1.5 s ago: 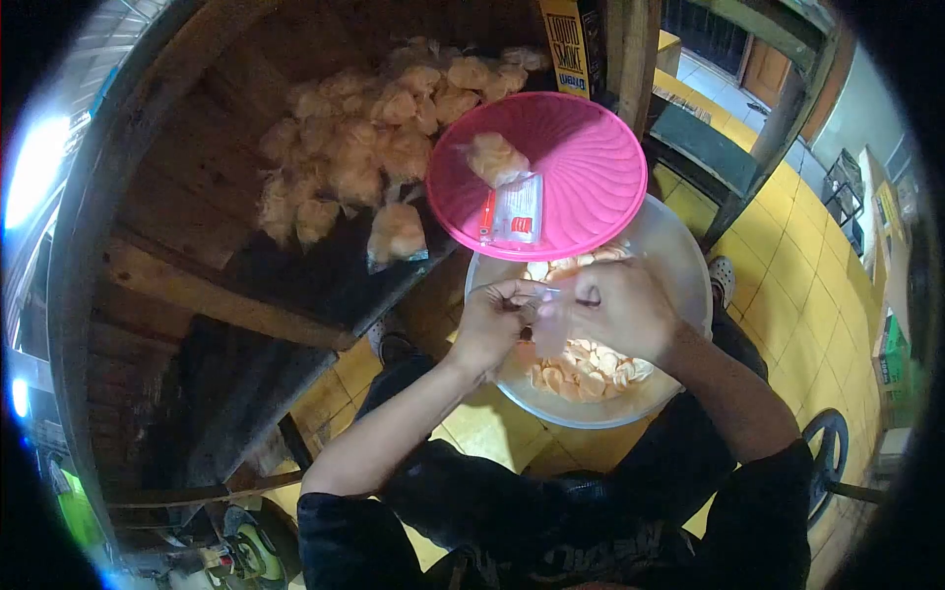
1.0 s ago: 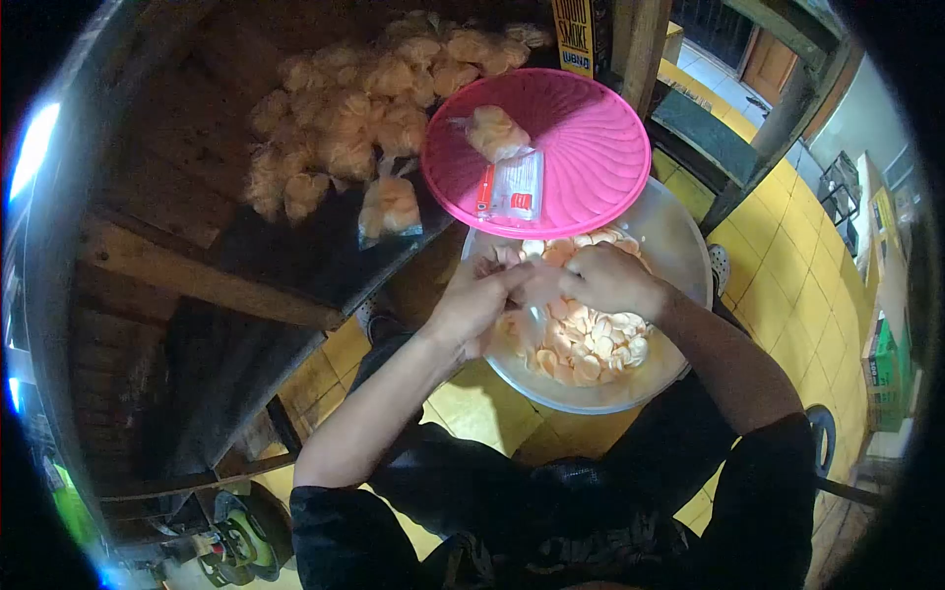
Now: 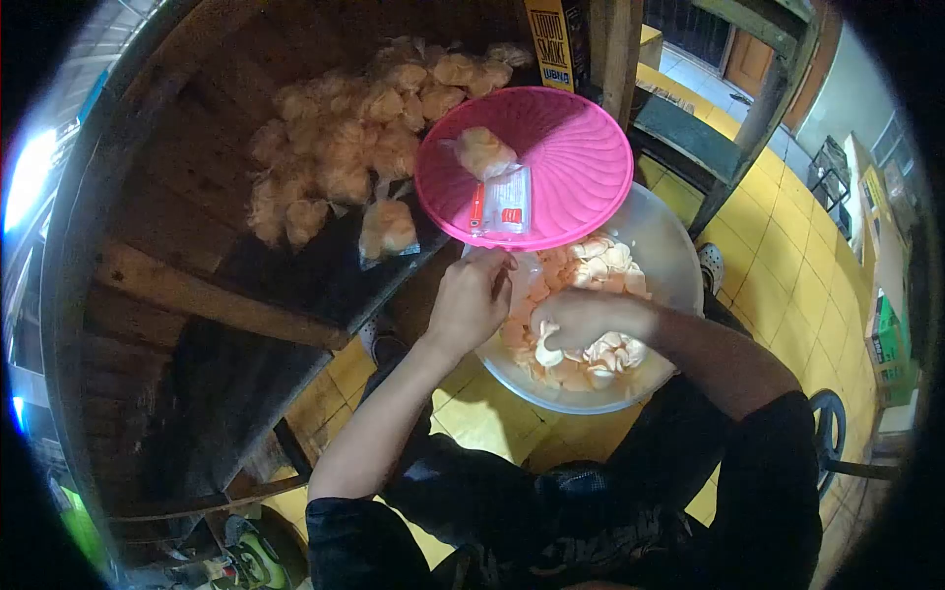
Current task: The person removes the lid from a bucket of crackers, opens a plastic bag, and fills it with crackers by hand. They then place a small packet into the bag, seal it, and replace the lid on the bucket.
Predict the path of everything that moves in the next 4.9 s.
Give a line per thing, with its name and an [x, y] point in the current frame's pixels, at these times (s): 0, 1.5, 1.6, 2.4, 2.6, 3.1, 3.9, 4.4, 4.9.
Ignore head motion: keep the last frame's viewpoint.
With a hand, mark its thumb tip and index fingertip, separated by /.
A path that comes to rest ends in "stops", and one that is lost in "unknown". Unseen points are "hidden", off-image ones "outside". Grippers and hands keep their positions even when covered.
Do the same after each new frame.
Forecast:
clear plastic cracker bag: [520, 280] [547, 296] [543, 297] [522, 311] [524, 310] [544, 317] [540, 318] [508, 298] [522, 296]
left hand: [500, 278]/[509, 264] [543, 294]/[543, 265] [541, 297]/[546, 268] [508, 297]/[520, 294] [504, 293]/[518, 290] [542, 308]/[542, 277] [540, 300]/[547, 296] [484, 278]/[498, 276] [495, 286]/[510, 272]
right hand: [553, 342]/[542, 337] [559, 289]/[547, 264] [561, 296]/[550, 269] [594, 384]/[599, 375] [588, 390]/[596, 381] [555, 266]/[546, 266] [538, 311]/[552, 280] [555, 379]/[531, 357] [578, 379]/[571, 374]

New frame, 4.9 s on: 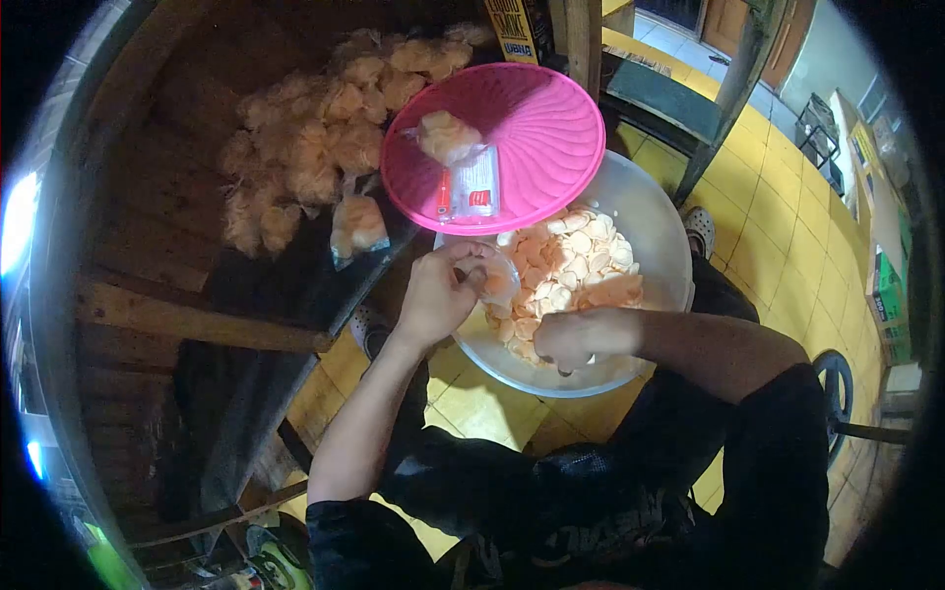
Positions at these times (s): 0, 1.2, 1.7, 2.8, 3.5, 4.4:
clear plastic cracker bag: [498, 280] [529, 295] [515, 307] [502, 289] [505, 288] [525, 279]
left hand: [469, 273]/[483, 256] [531, 305]/[531, 257] [514, 296]/[520, 272] [469, 283]/[485, 274] [496, 294]/[500, 258] [497, 277]/[505, 242]
right hand: [568, 359]/[561, 354] [523, 280]/[523, 254] [522, 294]/[515, 264] [576, 351]/[579, 338] [549, 268]/[544, 255] [544, 259]/[537, 239]

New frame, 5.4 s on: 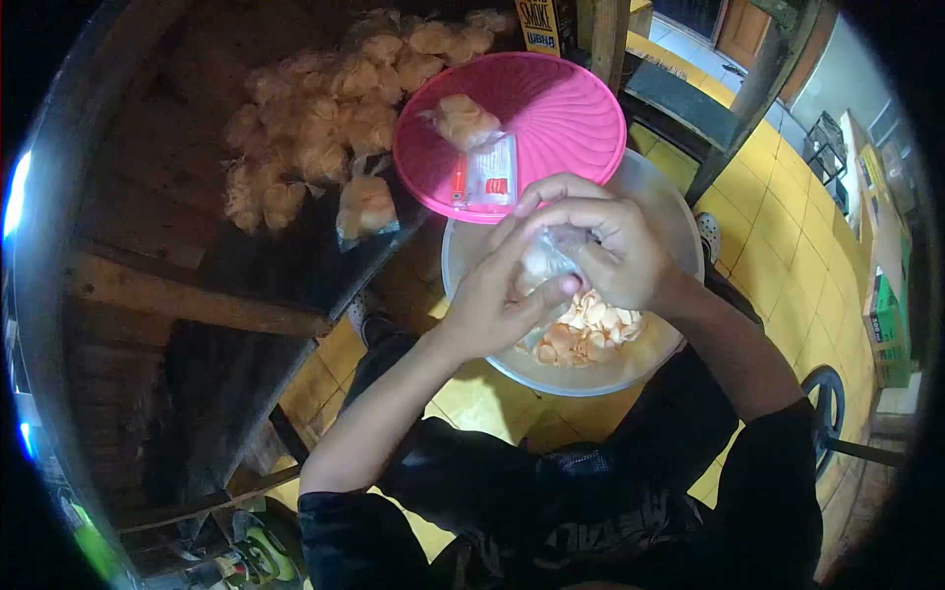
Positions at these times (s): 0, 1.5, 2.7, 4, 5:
clear plastic cracker bag: [546, 273] [554, 309] [441, 198] [555, 285] [519, 261]
left hand: [572, 291]/[560, 232] [540, 248]/[586, 261] [502, 212]/[516, 279] [523, 251]/[523, 237] [528, 251]/[515, 234]
right hand: [561, 241]/[529, 225] [544, 281]/[535, 251] [578, 206]/[552, 250] [550, 227]/[540, 227] [536, 229]/[530, 212]

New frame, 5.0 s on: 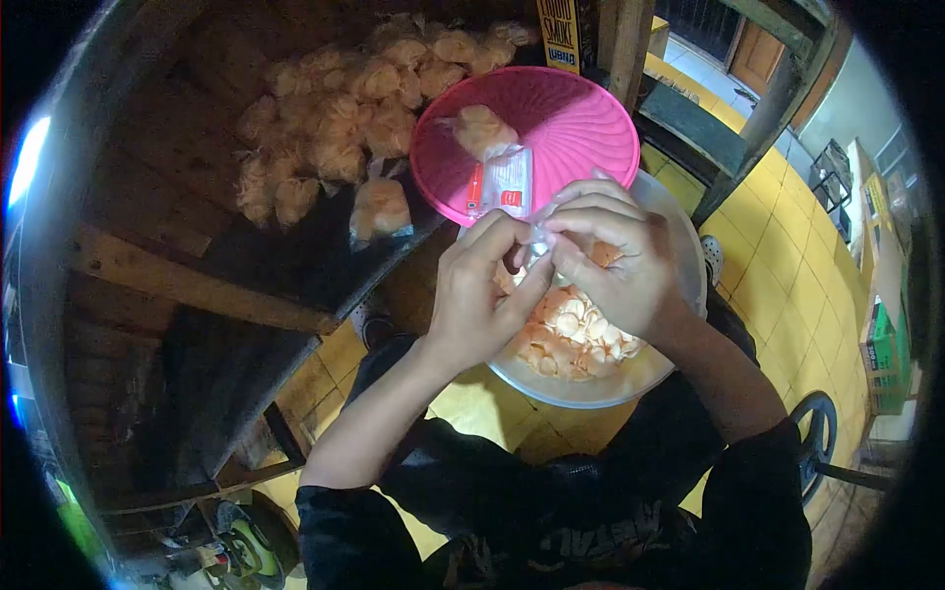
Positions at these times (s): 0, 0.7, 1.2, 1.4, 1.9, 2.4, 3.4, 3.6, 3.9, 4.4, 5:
clear plastic cracker bag: [534, 273] [534, 287] [570, 307] [559, 278] [560, 278] [548, 275] [546, 279] [557, 285] [562, 285] [335, 6] [362, 29]
flat clear packet with red label: [505, 183] [505, 183] [505, 183] [505, 183] [505, 183] [505, 183] [505, 183] [505, 183] [505, 183] [505, 183] [524, 187]
left hand: [543, 264]/[532, 247] [525, 251]/[525, 230] [543, 264]/[545, 245] [544, 254]/[541, 239] [547, 261]/[540, 242] [546, 271]/[536, 251] [540, 250]/[547, 224] [549, 252]/[555, 225] [562, 267]/[565, 248] [469, 181]/[457, 146] [503, 163]/[491, 149]
right hand: [554, 244]/[549, 227] [552, 243]/[537, 221] [555, 264]/[562, 253] [562, 241]/[570, 227] [560, 246]/[556, 226] [562, 261]/[562, 246] [562, 250]/[565, 237] [565, 246]/[570, 239] [588, 231]/[580, 238] [633, 174]/[665, 138] [634, 156]/[633, 141]

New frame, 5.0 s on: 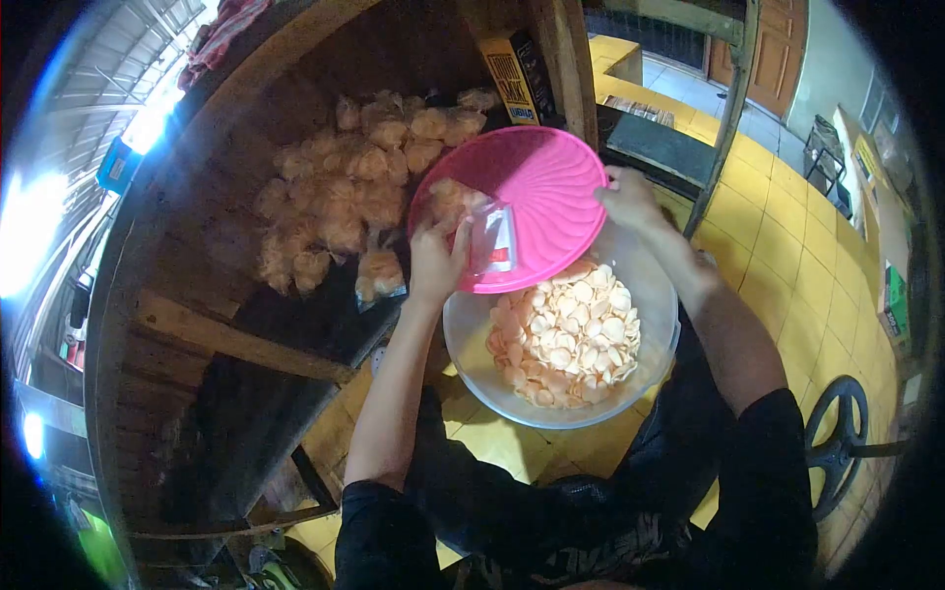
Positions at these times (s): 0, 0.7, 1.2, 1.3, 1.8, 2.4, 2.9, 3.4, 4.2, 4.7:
round pink lid: [509, 209] [565, 315] [561, 307] [559, 306] [558, 298] [562, 308] stops
small knotted bag of crackers: [450, 205] [427, 213] stops
flat clear packet with red label: [493, 240] [590, 365] [592, 352] [589, 350] [586, 340] [589, 357] stops
left hand: [470, 224]/[461, 212] [461, 242]/[445, 217] [448, 305]/[429, 305] [452, 312]/[434, 314] [455, 306]/[452, 327] [451, 375]/[438, 358] [526, 293]/[526, 263] [586, 303]/[593, 277] [584, 308]/[599, 294] [590, 320]/[603, 297]
right hand: [593, 192]/[594, 178] [659, 264]/[650, 240] [640, 249]/[642, 256] [639, 249]/[642, 256] [643, 245]/[648, 257] [666, 240]/[657, 210] [624, 238]/[615, 215] unknown

